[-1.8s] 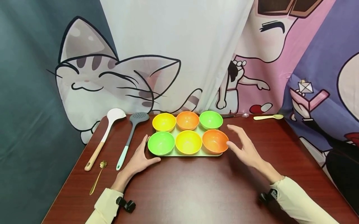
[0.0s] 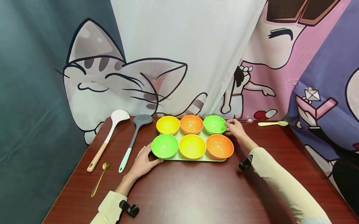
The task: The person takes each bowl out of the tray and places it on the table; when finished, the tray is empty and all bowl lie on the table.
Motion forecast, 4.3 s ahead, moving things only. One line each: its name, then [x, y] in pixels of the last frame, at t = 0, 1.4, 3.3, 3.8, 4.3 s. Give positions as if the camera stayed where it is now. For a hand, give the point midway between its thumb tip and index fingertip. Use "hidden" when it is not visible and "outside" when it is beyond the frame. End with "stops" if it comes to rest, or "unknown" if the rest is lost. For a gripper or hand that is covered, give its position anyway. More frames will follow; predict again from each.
green bowl: [215, 124] [244, 126] [295, 133] stops
right hand: [226, 123] [254, 124] [307, 141] [308, 142] unknown

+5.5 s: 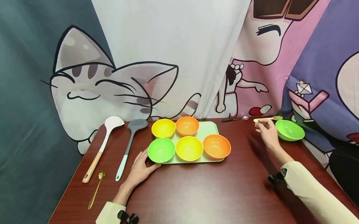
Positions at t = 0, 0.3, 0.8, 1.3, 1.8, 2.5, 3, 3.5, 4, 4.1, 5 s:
orange bowl: [187, 126] [187, 126] [187, 126] [187, 126] [187, 126] [186, 126] [188, 125] [194, 121] [201, 120] [203, 119] [233, 124]
right hand: [258, 121] [247, 119] [228, 114] [210, 113] [200, 116] [195, 123] [197, 122] [201, 117] [207, 114] [211, 114] [244, 120]

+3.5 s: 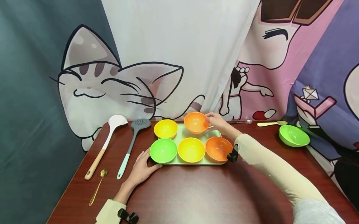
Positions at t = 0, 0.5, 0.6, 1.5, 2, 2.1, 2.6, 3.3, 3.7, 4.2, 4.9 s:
orange bowl: [197, 123] [204, 121] [207, 121] [236, 127] [249, 130] [252, 131] [261, 134] [266, 135] stops
right hand: [204, 119] [211, 116] [214, 116] [248, 124] [263, 133] [266, 134] [275, 140] [279, 141] [281, 141] [283, 140] [291, 141]

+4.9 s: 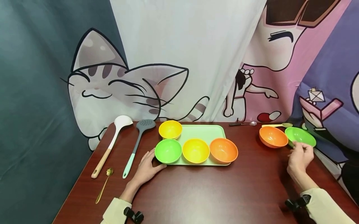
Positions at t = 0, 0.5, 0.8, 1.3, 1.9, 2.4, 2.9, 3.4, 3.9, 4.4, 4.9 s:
yellow bowl: [170, 130] [170, 130] [170, 130] [170, 130] [170, 130] [170, 130] [170, 130] [170, 129] [186, 116] [213, 118] [230, 125]
right hand: [297, 143] [262, 133] [244, 126] [228, 117] [204, 114] [186, 122] [179, 129] [180, 126] [195, 114] [222, 117] [241, 125]

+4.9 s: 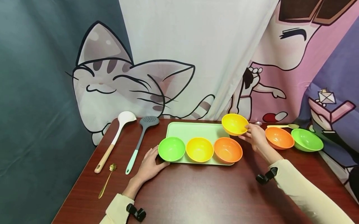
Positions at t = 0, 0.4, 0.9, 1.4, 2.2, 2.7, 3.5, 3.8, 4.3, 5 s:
yellow bowl: [235, 124] [242, 131] [246, 136] [252, 136] stops
right hand: [246, 125] [253, 134] [258, 140] [264, 142] [263, 140] [266, 144] [253, 147] [246, 148] [243, 147] [240, 147]

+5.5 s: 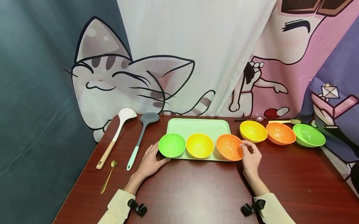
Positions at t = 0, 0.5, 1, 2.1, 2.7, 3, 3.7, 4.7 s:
orange bowl: [231, 147] [236, 150] [250, 155] [317, 161] [325, 162] [326, 162] [330, 162] [330, 162]
right hand: [243, 144] [248, 146] [263, 151] [338, 173] [344, 175] unknown

